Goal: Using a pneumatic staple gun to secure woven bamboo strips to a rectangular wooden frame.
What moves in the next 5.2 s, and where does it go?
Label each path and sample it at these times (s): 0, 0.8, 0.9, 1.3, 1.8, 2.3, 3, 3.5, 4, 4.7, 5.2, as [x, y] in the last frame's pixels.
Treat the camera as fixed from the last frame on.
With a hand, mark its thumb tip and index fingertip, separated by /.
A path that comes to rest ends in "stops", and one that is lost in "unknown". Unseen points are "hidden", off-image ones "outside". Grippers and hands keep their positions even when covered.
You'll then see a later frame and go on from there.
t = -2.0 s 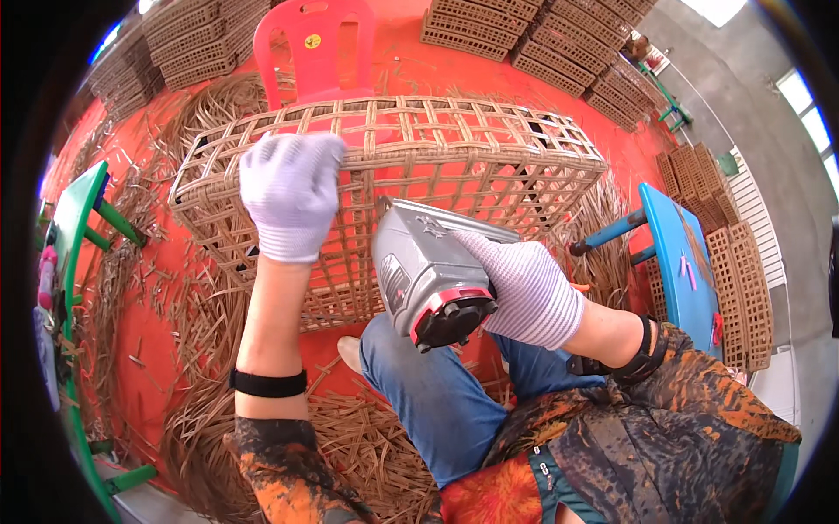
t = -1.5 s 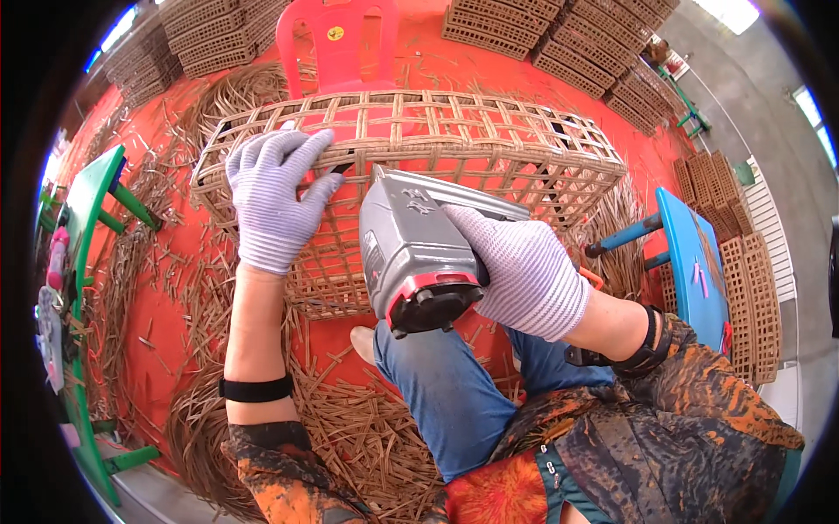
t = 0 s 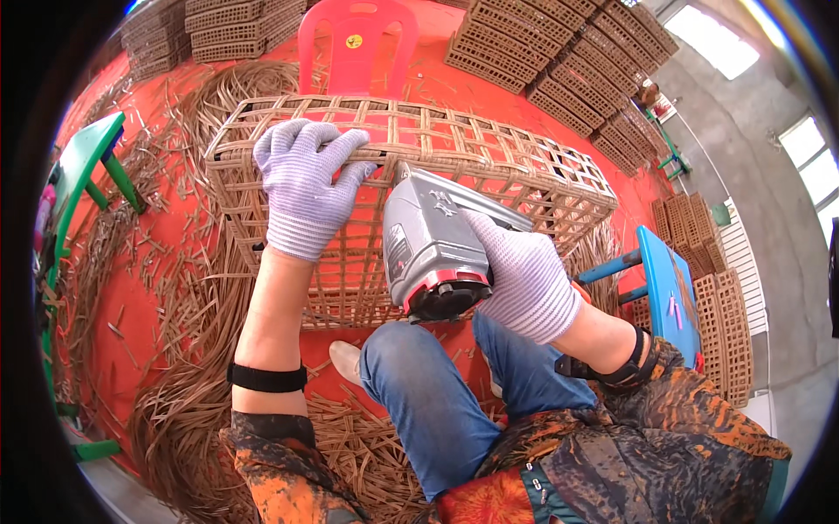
grey pneumatic staple gun: [439, 240] [439, 233] [435, 232] [430, 222] [502, 253] [526, 248] [597, 260] [608, 251] [620, 254] [632, 253] [634, 256]
rectangular woven lattice frame: [400, 183] [401, 184] [402, 185] [401, 184] [412, 193] [424, 204] [435, 219] [427, 219] [441, 221] [412, 228] [434, 242]
left hand: [367, 167]/[360, 140] [366, 163]/[361, 140] [366, 162]/[362, 138] [366, 156]/[361, 132] [365, 170]/[353, 144] [374, 196]/[357, 153] [335, 204]/[320, 156] [334, 217]/[319, 214] [369, 195]/[333, 206] [207, 248]/[186, 198] [270, 272]/[242, 240]
right hand: [462, 268]/[456, 215] [462, 259]/[454, 206] [461, 258]/[453, 205] [456, 245]/[452, 199] [510, 290]/[511, 228] [528, 286]/[537, 223] [589, 303]/[606, 245] [600, 291]/[610, 252] [606, 298]/[612, 276] [611, 295]/[622, 271] [615, 296]/[627, 262]

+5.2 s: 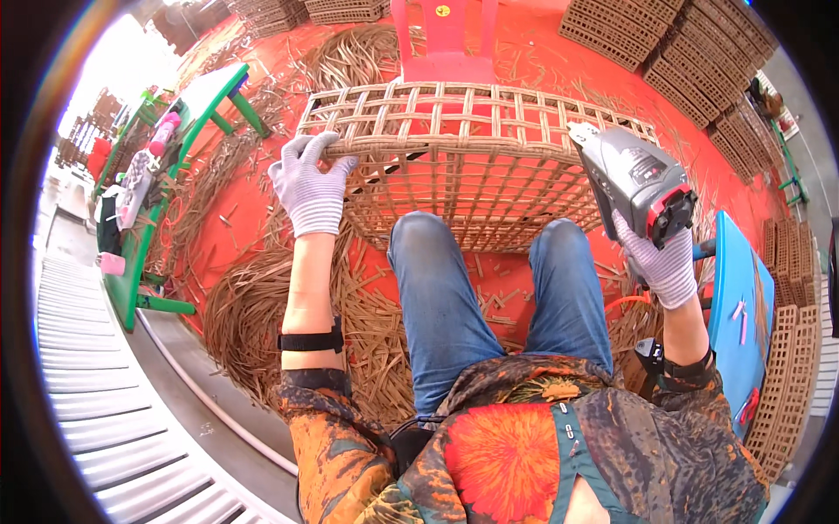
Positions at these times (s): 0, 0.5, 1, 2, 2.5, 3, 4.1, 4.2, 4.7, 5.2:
grey pneumatic staple gun: [636, 186] [575, 165] [490, 122] [385, 107] [381, 109] [381, 112] [461, 112] [463, 116] [435, 202] [425, 168]
rectangular woven lattice frame: [469, 160] [456, 163] [441, 167] [441, 170] [438, 173] [437, 175] [459, 176] [460, 176] [465, 146] [467, 133]
left hand: [348, 165]/[331, 142] [343, 167]/[336, 142] [339, 168]/[335, 147] [345, 176]/[334, 154] [343, 176]/[332, 156] [346, 181]/[334, 159] [350, 169]/[344, 140] [350, 168]/[344, 138] [356, 141]/[354, 113] [360, 110]/[357, 99]
right hand: [615, 224]/[628, 190] [572, 209]/[579, 181] [490, 176]/[491, 148] [386, 137]/[404, 138] [387, 139]/[403, 138] [388, 143]/[403, 140] [463, 154]/[478, 155] [469, 158]/[482, 157] [458, 224]/[439, 177] [448, 191]/[442, 149]

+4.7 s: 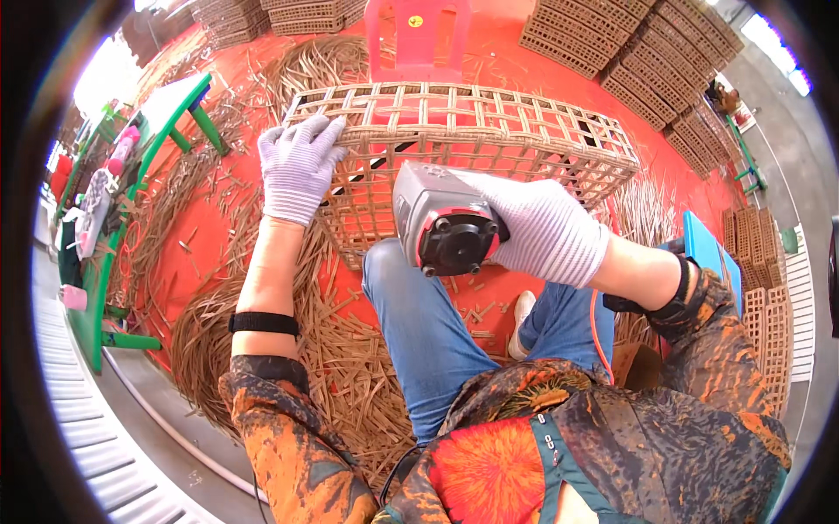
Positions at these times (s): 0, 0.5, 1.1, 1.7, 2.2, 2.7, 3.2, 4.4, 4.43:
grey pneumatic staple gun: [446, 216] [416, 169] [391, 148] [382, 110] [375, 83] [378, 77] [380, 80] [435, 29] [461, 20]
rectangular woven lattice frame: [456, 157] [457, 144] [457, 126] [449, 109] [445, 103] [448, 97] [444, 91] [437, 114] [438, 117]
left hand: [339, 151]/[340, 120] [344, 118]/[341, 105] [357, 106]/[350, 86] [365, 87]/[363, 64] [356, 80]/[355, 65] [353, 81]/[352, 61] [350, 83]/[351, 62] [339, 106]/[338, 84] [338, 109]/[339, 86]
right hand: [470, 239]/[452, 189] [453, 205]/[446, 159] [435, 186]/[435, 147] unknown

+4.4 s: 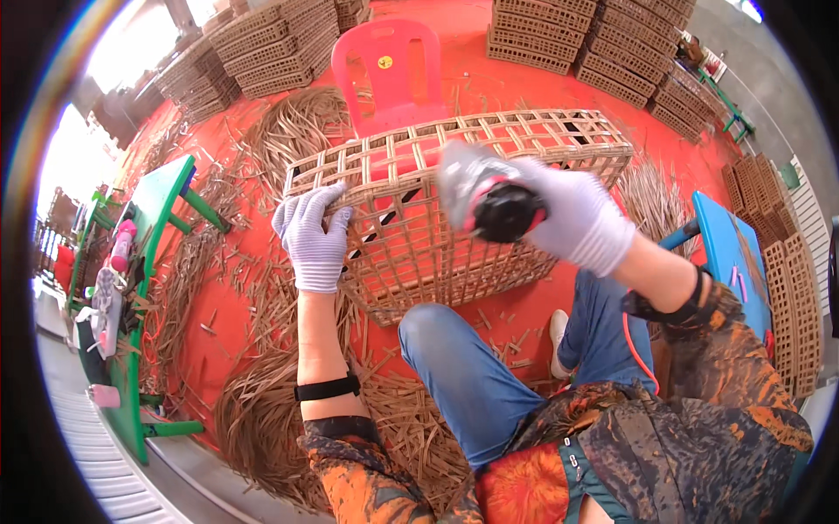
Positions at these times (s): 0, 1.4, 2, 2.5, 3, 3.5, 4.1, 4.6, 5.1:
grey pneumatic staple gun: [489, 194] [729, 324] stops
rectangular woven lattice frame: [443, 203] [438, 215] [490, 230] [489, 226] [605, 219] [565, 229] [576, 223] [557, 234] [554, 240]
left hand: [343, 211]/[338, 189] [237, 256]/[231, 253] [248, 260]/[251, 256] [256, 259]/[271, 250] [316, 282]/[324, 281] [461, 233]/[439, 214] [529, 244]/[527, 218] [460, 258]/[453, 233] [500, 251]/[503, 230]
right hand: [509, 216]/[495, 168] [637, 191]/[634, 185] [602, 163]/[601, 162] [630, 151]/[622, 143] [647, 56]/[624, 38] [586, 225]/[586, 189] [575, 220]/[584, 197] [528, 243]/[545, 222] [516, 248]/[521, 229]

